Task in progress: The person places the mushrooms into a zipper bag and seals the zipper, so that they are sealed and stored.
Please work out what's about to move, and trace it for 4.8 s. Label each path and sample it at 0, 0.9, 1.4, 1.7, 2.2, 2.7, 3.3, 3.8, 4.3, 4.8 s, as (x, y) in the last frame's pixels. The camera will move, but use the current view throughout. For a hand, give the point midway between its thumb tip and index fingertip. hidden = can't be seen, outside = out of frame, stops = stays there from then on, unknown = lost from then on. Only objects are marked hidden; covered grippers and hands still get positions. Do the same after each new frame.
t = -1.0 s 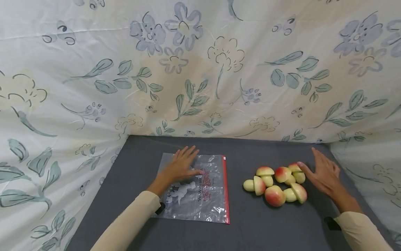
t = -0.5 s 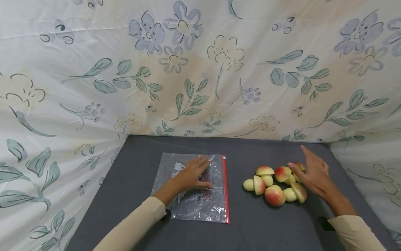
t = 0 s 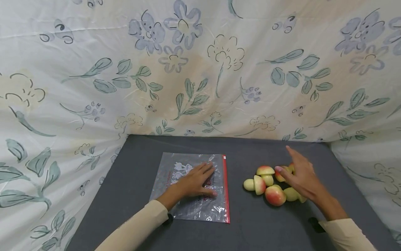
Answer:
right hand: (285, 157) (262, 166) (252, 171) (247, 174) (239, 179) (231, 188) (228, 191) stops

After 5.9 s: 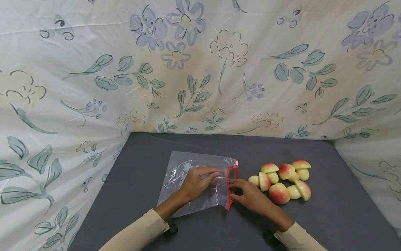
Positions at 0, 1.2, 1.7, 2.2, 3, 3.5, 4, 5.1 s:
left hand: (222, 175) (223, 173) (222, 175) (221, 174) (217, 169) (217, 168) (216, 169) (214, 169)
right hand: (230, 193) (232, 194) (232, 195) (235, 191) (252, 184) (265, 179) (275, 176) (299, 178)

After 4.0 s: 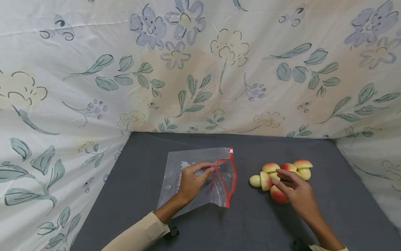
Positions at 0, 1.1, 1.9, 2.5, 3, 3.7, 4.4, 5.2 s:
red-capped yellow toy mushroom: (302, 191) (302, 191) (302, 191) (299, 189) (300, 189) (301, 190) (302, 188) (299, 183)
right hand: (277, 176) (301, 177) (307, 181) (304, 185) (304, 186) (307, 186) (310, 184) (308, 181)

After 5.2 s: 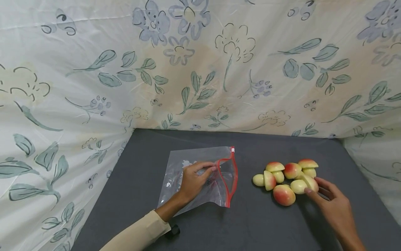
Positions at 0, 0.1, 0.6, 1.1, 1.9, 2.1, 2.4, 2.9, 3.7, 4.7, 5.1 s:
red-capped yellow toy mushroom: (305, 184) (304, 184) (299, 181) (290, 178) (275, 175) (271, 174) (267, 174) (259, 175) (246, 179) (235, 182) (226, 182)
right hand: (313, 182) (313, 181) (306, 179) (298, 176) (281, 172) (278, 172) (274, 170) (265, 172) (252, 176) (240, 179) (238, 180)

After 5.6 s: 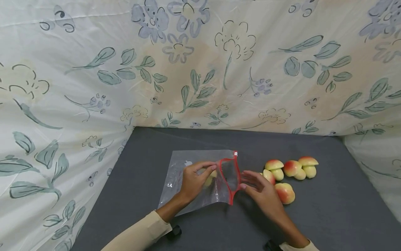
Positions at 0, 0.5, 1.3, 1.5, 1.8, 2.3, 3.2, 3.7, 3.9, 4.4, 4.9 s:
right hand: (243, 179) (253, 178) (269, 178) (271, 177) (277, 177) (282, 178) (289, 181) (288, 186) (288, 187) (286, 189) (285, 191)

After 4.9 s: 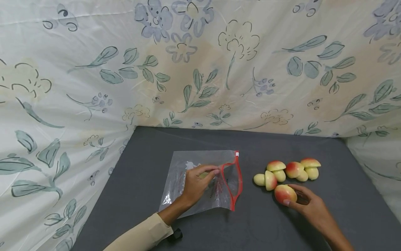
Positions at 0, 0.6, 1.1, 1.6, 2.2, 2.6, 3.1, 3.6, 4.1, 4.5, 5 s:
red-capped yellow toy mushroom: (286, 195) (285, 196) (286, 193) (287, 190) (284, 186) (280, 184) (277, 181) (272, 179) (267, 178) (263, 177) (256, 178)
right hand: (288, 192) (287, 192) (289, 190) (290, 187) (287, 183) (283, 181) (280, 178) (276, 176) (270, 176) (266, 176) (259, 176)

